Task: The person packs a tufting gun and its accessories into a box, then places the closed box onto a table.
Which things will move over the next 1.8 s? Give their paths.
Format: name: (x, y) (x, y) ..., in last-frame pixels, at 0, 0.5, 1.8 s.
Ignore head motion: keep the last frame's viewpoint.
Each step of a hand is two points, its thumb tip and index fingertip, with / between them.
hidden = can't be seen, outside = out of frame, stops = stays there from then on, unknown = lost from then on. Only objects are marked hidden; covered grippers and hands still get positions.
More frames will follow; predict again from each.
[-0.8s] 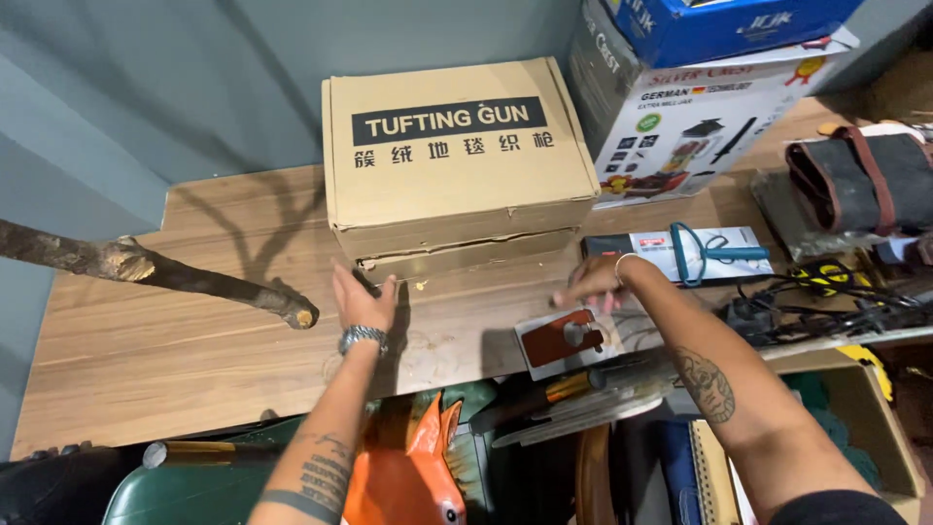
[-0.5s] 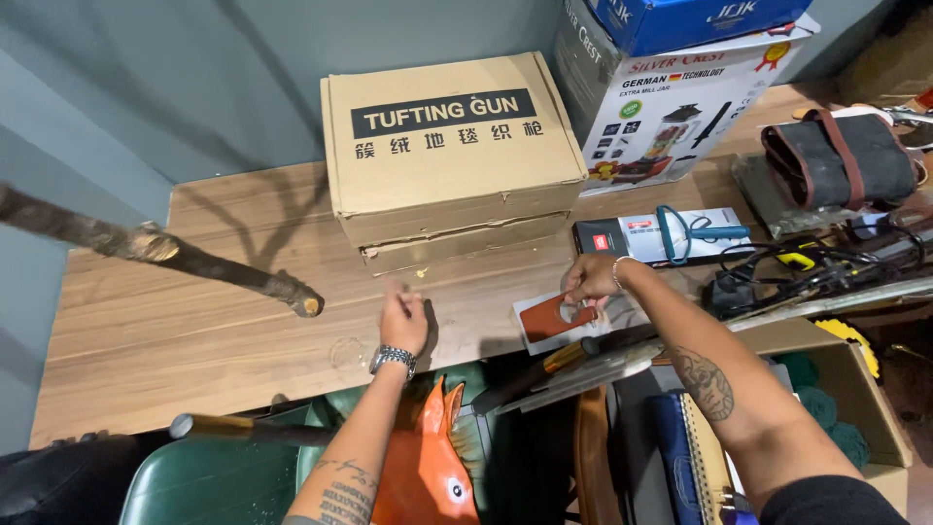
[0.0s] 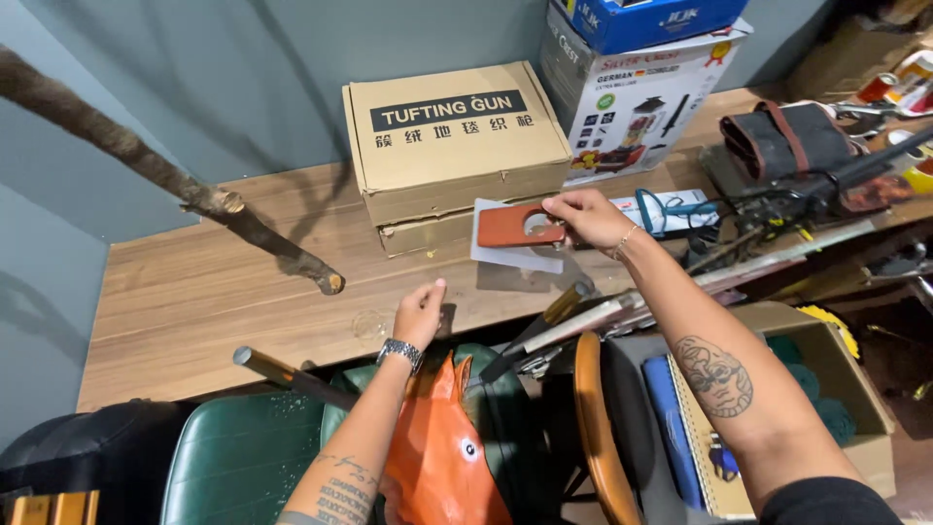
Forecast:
brown leather piece with cutout: (513, 226) (520, 408) hidden
translucent plastic template: (516, 254) (548, 465) outside
left hand: (438, 281)/(446, 294) (532, 447)/(531, 431) outside
right hand: (547, 204)/(544, 220) (620, 367)/(594, 380) outside

